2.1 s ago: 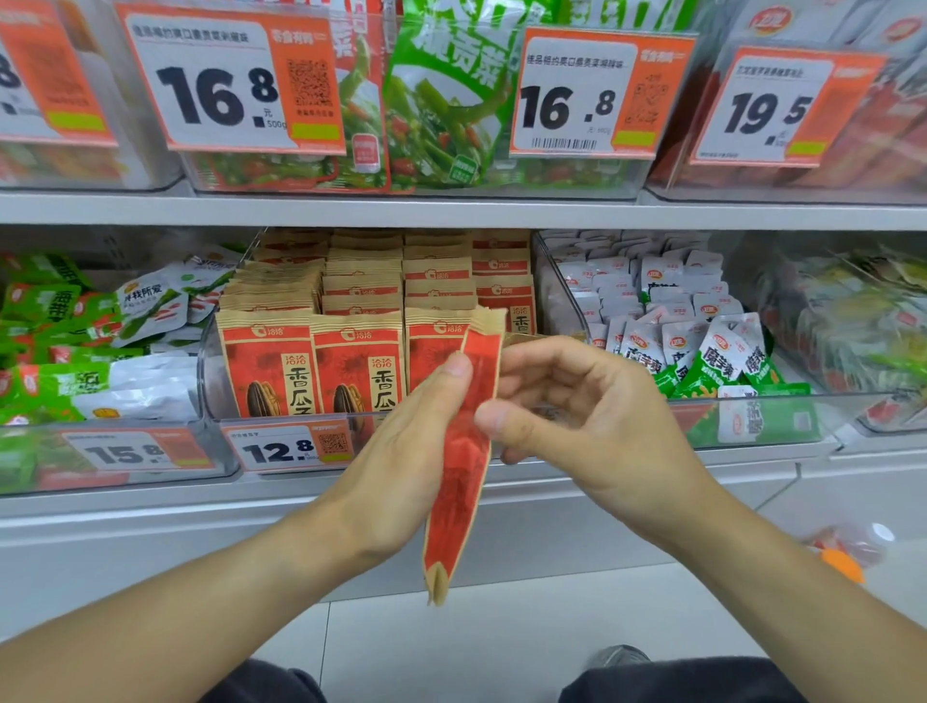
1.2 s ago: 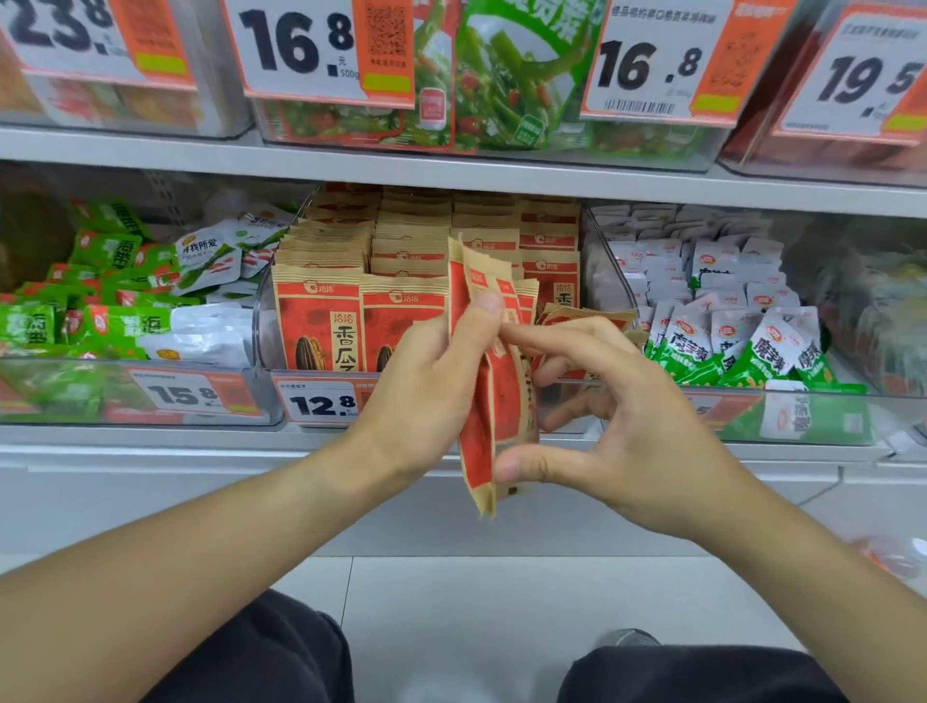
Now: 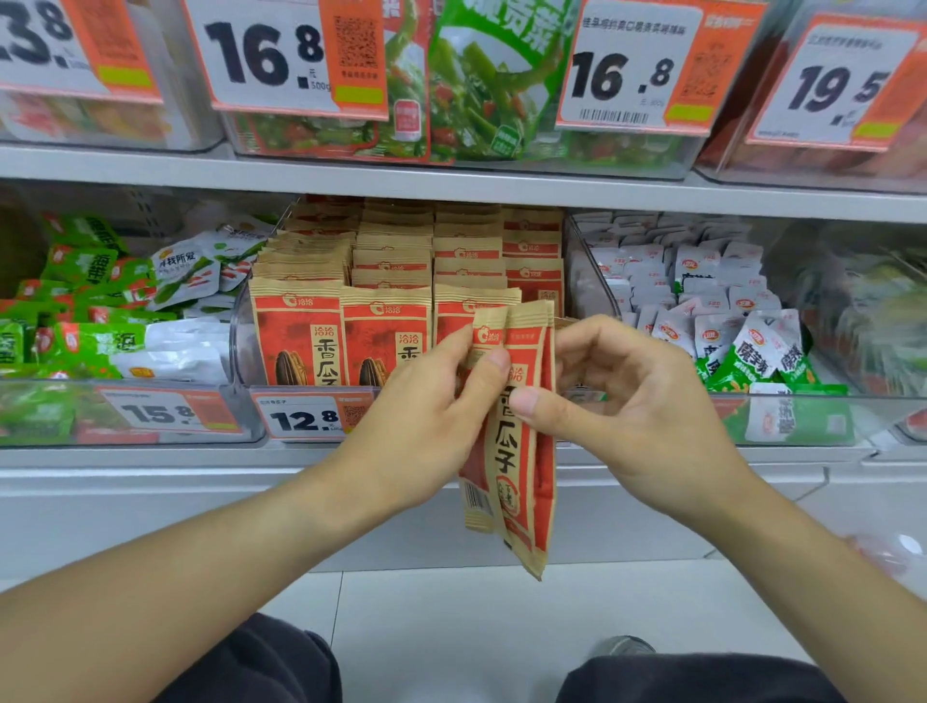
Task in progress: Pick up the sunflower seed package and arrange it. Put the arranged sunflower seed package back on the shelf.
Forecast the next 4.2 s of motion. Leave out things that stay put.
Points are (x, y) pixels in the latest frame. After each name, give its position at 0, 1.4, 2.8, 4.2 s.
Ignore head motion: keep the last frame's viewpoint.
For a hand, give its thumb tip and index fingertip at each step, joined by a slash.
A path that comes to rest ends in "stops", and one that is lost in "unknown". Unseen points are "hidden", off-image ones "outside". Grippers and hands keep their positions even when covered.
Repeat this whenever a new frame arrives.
red and tan sunflower seed packet: (511, 432) (544, 359) (577, 309) (559, 309)
red and tan sunflower seed packet: (535, 283) (535, 283) (535, 283) (559, 271)
left hand: (505, 342)/(520, 336) (528, 441)/(517, 308) (536, 368)/(533, 295) (548, 333)/(532, 276)
right hand: (517, 405)/(528, 369) (564, 380)/(585, 272) (624, 275)/(619, 265) (565, 280)/(580, 265)

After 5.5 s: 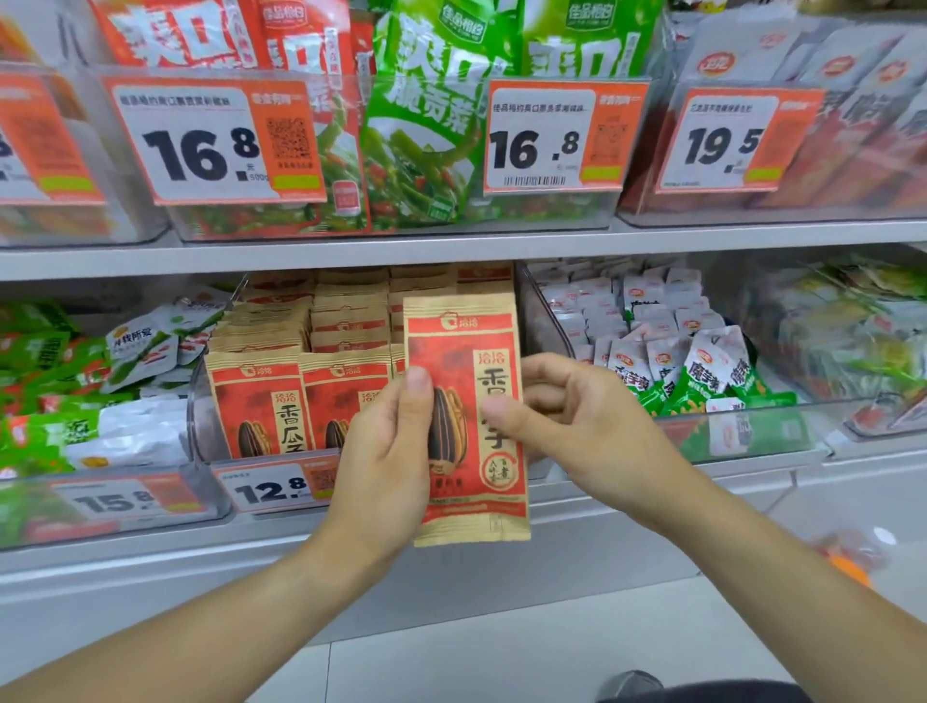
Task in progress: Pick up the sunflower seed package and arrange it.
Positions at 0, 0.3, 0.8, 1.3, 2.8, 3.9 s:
red and tan sunflower seed packet: (466, 417) (444, 403) (452, 408) (472, 475) (512, 327) (517, 395)
left hand: (421, 373)/(473, 386) (396, 358)/(442, 382) (412, 358)/(426, 366) (447, 378)/(464, 386) (497, 403)/(495, 444) (463, 406)/(466, 331)
right hand: (493, 410)/(485, 387) (479, 489)/(467, 410) (502, 456)/(499, 364) (476, 421)/(451, 386) (508, 452)/(521, 298) (550, 366)/(546, 373)

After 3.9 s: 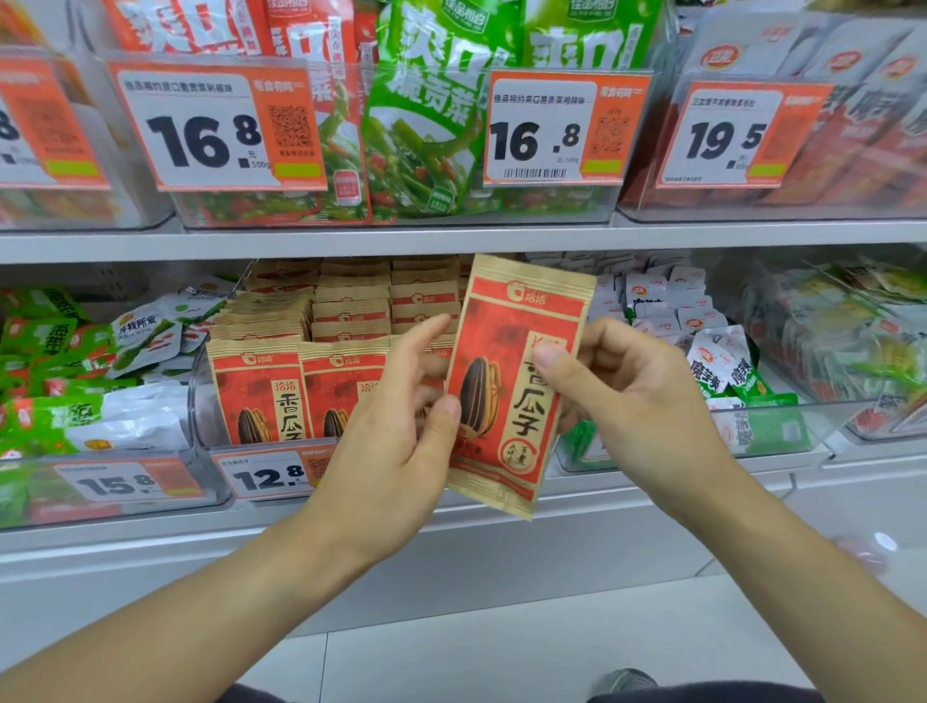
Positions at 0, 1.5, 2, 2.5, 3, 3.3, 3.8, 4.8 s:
red and tan sunflower seed packet: (511, 384) (433, 438) (427, 451) (462, 452) (475, 487) (480, 496) (518, 419) (492, 391)
left hand: (458, 395)/(463, 321) (414, 341)/(494, 373) (431, 346)/(495, 371) (445, 361)/(472, 377) (505, 412)/(426, 310) (476, 388)/(431, 305) (538, 473)/(504, 328) (525, 465)/(478, 318)
right hand: (545, 356)/(542, 364) (439, 556)/(427, 353) (427, 568)/(414, 374) (499, 392)/(529, 316) (513, 384)/(503, 390) (504, 384)/(499, 397) (584, 321)/(572, 342) (519, 382)/(513, 315)

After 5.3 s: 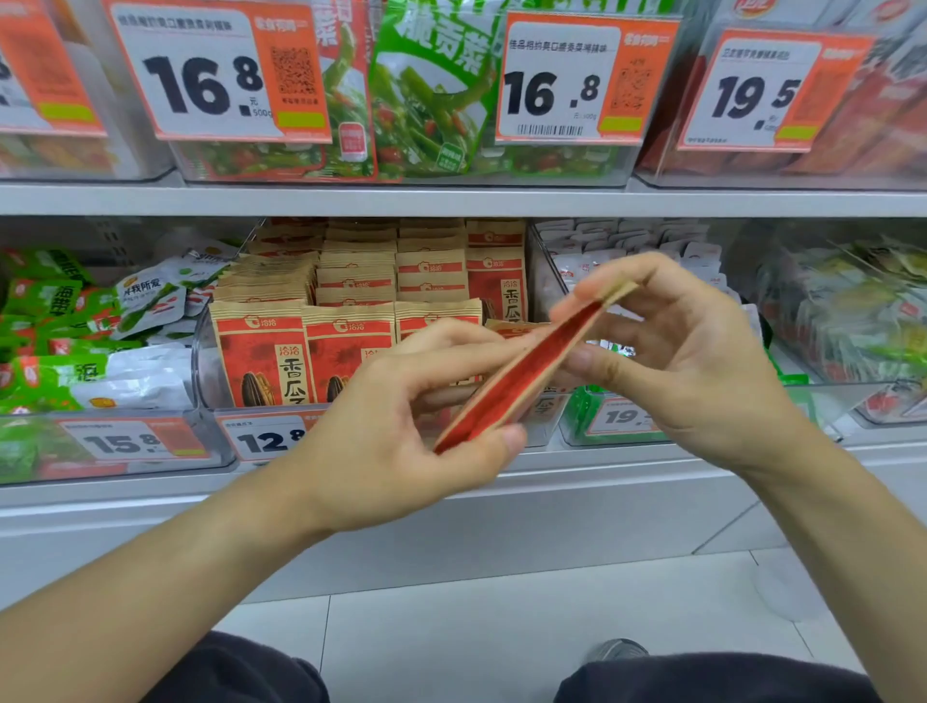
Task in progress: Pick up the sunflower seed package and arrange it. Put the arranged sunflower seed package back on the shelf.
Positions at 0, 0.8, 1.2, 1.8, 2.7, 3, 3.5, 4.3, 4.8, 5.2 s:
red and tan sunflower seed packet: (529, 371) (566, 261) (545, 291) (513, 323) (516, 322) hidden hidden hidden hidden hidden
red and tan sunflower seed packet: (497, 284) (497, 284) (497, 284) (497, 284) (496, 292) (509, 304) hidden (391, 338) (391, 333) hidden
left hand: (522, 426)/(542, 348) (506, 376)/(499, 330) (509, 371)/(497, 323) (530, 355)/(493, 285) (524, 344)/(496, 294) (514, 328)/(481, 273) (454, 268)/(489, 271) (410, 293)/(456, 340) (411, 297)/(483, 324) (501, 342)/(483, 358)
right hand: (576, 348)/(584, 296) (593, 273)/(615, 250) (576, 283)/(570, 279) (529, 312)/(527, 312) (521, 279)/(528, 270) (559, 297)/(565, 287) (523, 207)/(514, 213) (489, 420)/(488, 325) (501, 411)/(516, 287) (510, 343)/(508, 283)

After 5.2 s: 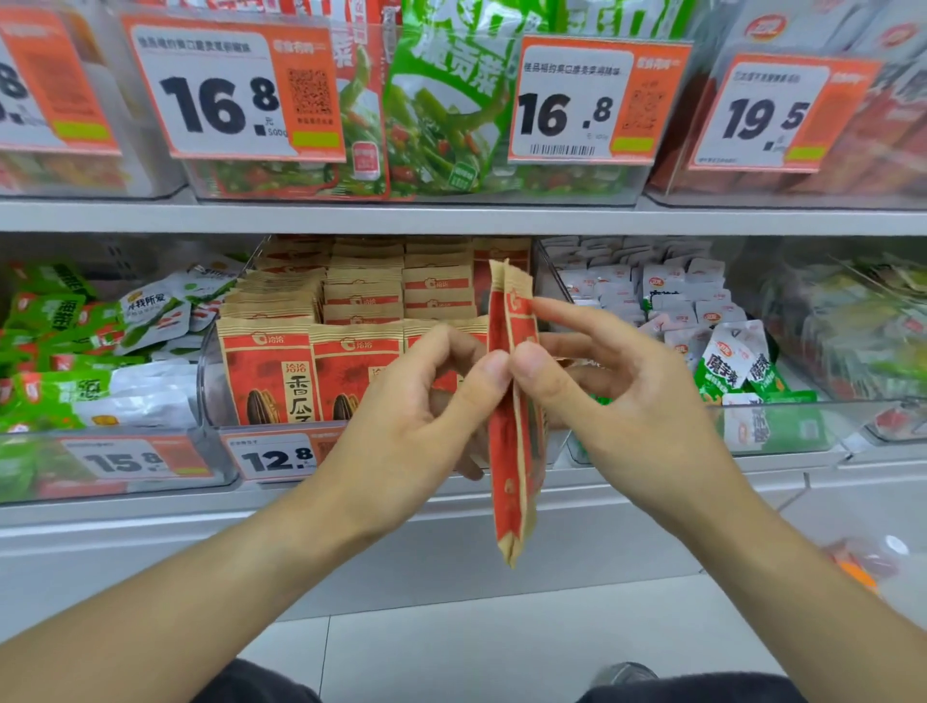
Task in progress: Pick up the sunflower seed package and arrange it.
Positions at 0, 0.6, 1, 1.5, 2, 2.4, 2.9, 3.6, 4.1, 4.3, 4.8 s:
red and tan sunflower seed packet: (514, 410) (513, 426) (486, 392) (545, 310) (557, 324) (531, 353) (532, 384) (496, 429) (454, 396) (445, 400) (452, 416)
left hand: (519, 362)/(496, 377) (496, 359)/(526, 363) (486, 338)/(485, 367) (526, 402)/(518, 438) (542, 421)/(520, 450) (527, 377)/(525, 357) (474, 382)/(492, 348) (488, 353)/(501, 330) (435, 311)/(470, 330) (421, 310)/(479, 336) (448, 318)/(503, 358)
right hand: (528, 364)/(522, 302) (508, 352)/(494, 350) (477, 433)/(477, 330) (545, 374)/(556, 285) (562, 422)/(542, 289) (519, 460)/(545, 287) (567, 340)/(566, 351) (526, 374)/(500, 365) (457, 519)/(455, 341) (459, 516)/(443, 342) (462, 480)/(462, 351)

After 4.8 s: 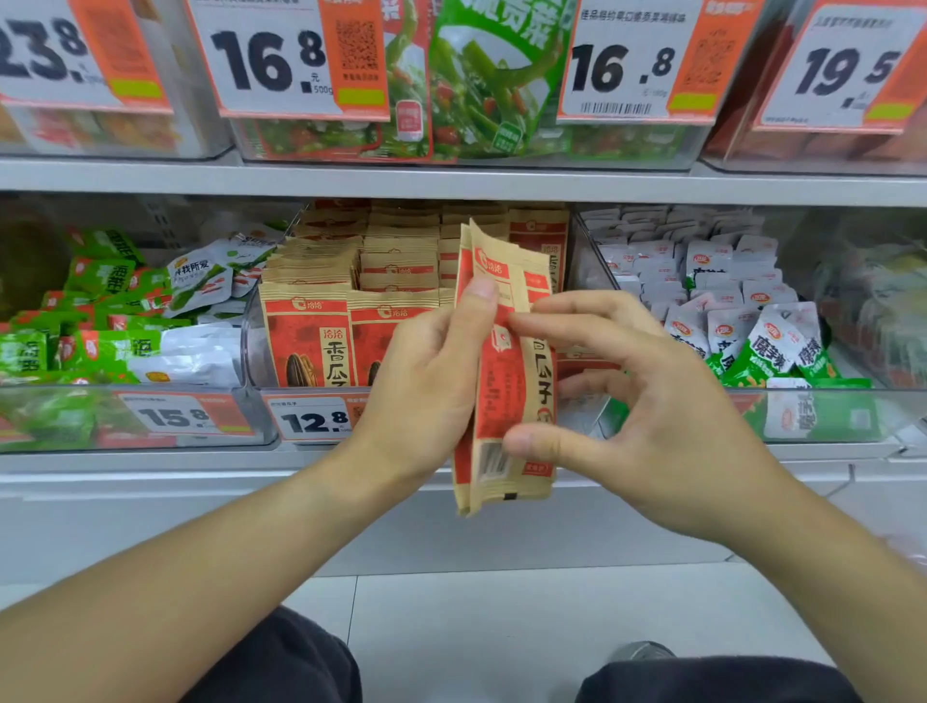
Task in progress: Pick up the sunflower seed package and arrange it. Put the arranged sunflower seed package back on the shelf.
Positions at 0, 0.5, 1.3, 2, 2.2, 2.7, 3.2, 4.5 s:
red and tan sunflower seed packet: (504, 370) (531, 394) (542, 411) (577, 332) (578, 336) (571, 324) (601, 344) (552, 298)
left hand: (490, 282)/(543, 327) (498, 316)/(526, 309) (558, 337)/(509, 260) (557, 411)/(584, 294) (559, 411)/(584, 288) (602, 423)/(551, 267) (581, 391)/(613, 330) (575, 340)/(543, 284)
right hand: (501, 443)/(504, 316) (580, 344)/(589, 297) (572, 354)/(564, 335) (605, 338)/(630, 238) (601, 334)/(630, 238) (614, 321)/(618, 256) (648, 378)/(640, 309) (574, 271)/(573, 275)

